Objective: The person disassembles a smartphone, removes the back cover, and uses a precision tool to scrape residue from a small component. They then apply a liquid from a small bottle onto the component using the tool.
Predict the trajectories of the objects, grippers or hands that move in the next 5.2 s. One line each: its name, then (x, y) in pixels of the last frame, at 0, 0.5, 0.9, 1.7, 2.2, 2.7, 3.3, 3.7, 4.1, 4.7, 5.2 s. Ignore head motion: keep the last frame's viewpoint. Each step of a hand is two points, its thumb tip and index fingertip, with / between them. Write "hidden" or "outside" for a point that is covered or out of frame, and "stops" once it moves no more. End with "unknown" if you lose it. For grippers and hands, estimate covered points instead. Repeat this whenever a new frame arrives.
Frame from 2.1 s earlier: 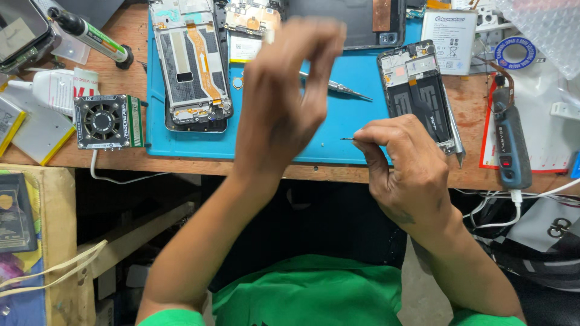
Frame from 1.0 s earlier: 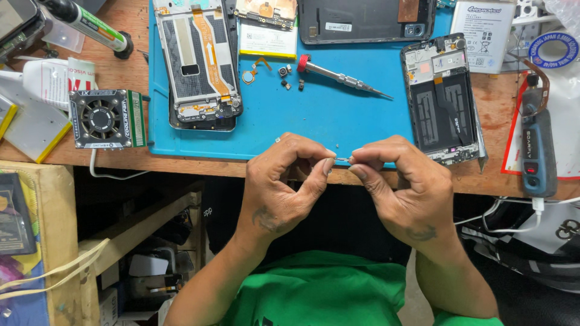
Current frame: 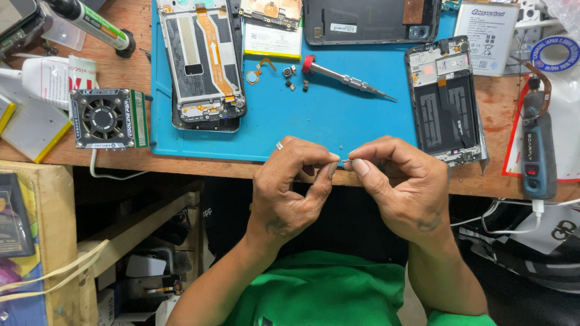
small thin flex component: (343, 161) (335, 160) (336, 161) (334, 158) (336, 151) (338, 154) (333, 156) stops
left hand: (335, 163)/(331, 159) (326, 165)/(322, 162) (327, 165)/(323, 160) (325, 162)/(321, 158) (327, 155)/(324, 155) (328, 158)/(325, 155) (324, 157)/(320, 153) (322, 159)/(318, 156) stops
right hand: (358, 161)/(355, 156) (371, 164)/(371, 152) (367, 169)/(371, 157) (469, 188)/(466, 180) (460, 185)/(457, 180) (356, 158)/(345, 149) (353, 159)/(344, 153) (352, 157)/(345, 155) stops

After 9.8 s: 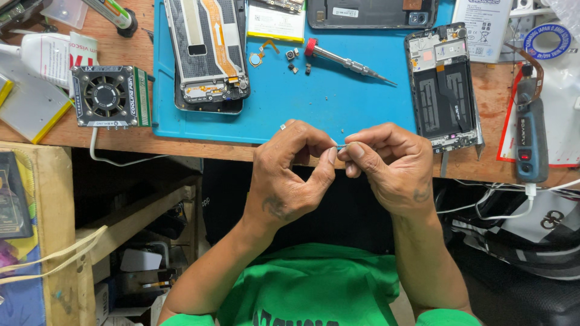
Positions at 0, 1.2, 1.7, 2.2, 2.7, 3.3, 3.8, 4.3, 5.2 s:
left hand: (332, 152)/(329, 147) (333, 155)/(332, 151) (331, 148)/(332, 148) (336, 151)/(333, 148) (334, 152)/(333, 149) (333, 139)/(332, 143) (335, 148)/(332, 147) stops

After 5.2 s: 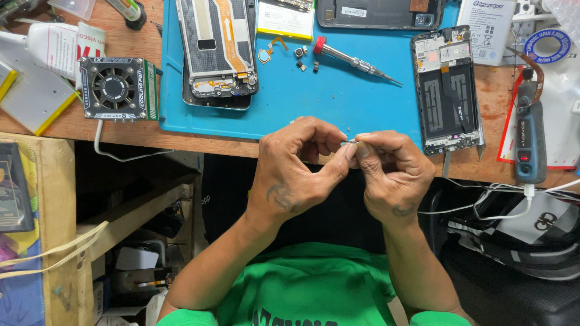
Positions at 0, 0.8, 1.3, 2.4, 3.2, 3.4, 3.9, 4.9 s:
left hand: (345, 146)/(341, 143) (343, 144)/(338, 144) (348, 147)/(343, 142) (344, 139)/(340, 144) (336, 137)/(324, 152) (339, 142)/(338, 134) stops
right hand: (359, 144)/(363, 138) (360, 145)/(363, 138) (362, 143)/(366, 137) (360, 143)/(363, 137) (368, 139)/(366, 134) (371, 138)/(368, 134) (367, 142)/(363, 132) (361, 138)/(358, 136)

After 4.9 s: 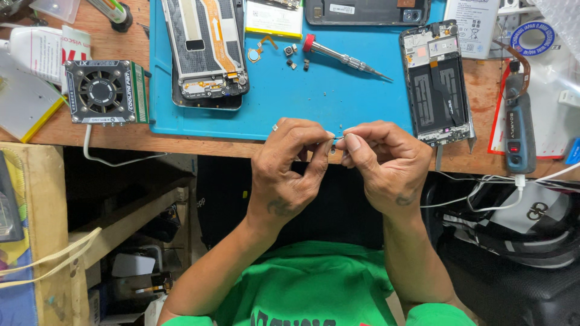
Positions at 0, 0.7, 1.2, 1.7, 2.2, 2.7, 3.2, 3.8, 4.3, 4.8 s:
small thin flex component: (339, 138) (348, 133) (353, 131) (349, 133) (346, 135) (344, 136) (344, 136) (343, 135) (340, 130) (337, 127)
silver precision knife: (469, 113) (469, 113) (476, 105) outside (439, 179) (431, 176) (430, 178) (434, 179) (445, 162) (394, 195)
left hand: (329, 142)/(327, 135) (338, 138)/(336, 137) (344, 136)/(342, 135) (339, 137)/(335, 140) (335, 142)/(333, 137) (335, 141)/(333, 136) (332, 143)/(332, 137) (332, 139)/(332, 135) (329, 134)/(328, 132) (326, 133)/(325, 130)
right hand: (353, 136)/(350, 134) (443, 158)/(450, 154) (480, 131)/(488, 120) (545, 162)/(551, 160) (385, 158)/(407, 147) (375, 153)/(397, 147) (373, 155)/(392, 149) (377, 151)/(398, 144) (400, 154)/(415, 147) (381, 166)/(379, 157)

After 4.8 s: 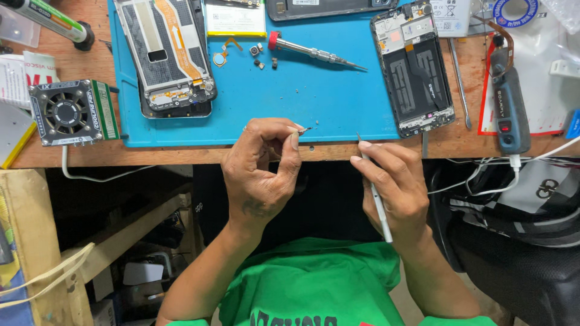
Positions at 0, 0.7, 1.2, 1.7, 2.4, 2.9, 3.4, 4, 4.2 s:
small thin flex component: (305, 129) (311, 129) (308, 133) (298, 130) (274, 118) (277, 116) (294, 124) (296, 126) (299, 125)
silver precision knife: (375, 193) (382, 203) (397, 202) (393, 219) (336, 223) (333, 244) (419, 245) (458, 244) (455, 231)
left hand: (296, 137)/(293, 134) (301, 138)/(299, 136) (299, 140)/(295, 136) (288, 136)/(281, 133) (267, 125)/(259, 125) (267, 127)/(261, 123) (286, 128)/(279, 127) (282, 131)/(278, 129) (268, 134)/(277, 127)
right hand: (362, 164)/(355, 156) (357, 167)/(369, 168) (361, 170)/(383, 166) (364, 188)/(350, 153) (319, 191)/(304, 159) (304, 226)/(285, 192) (381, 216)/(361, 180) (432, 218)/(396, 180) (427, 196)/(405, 180)

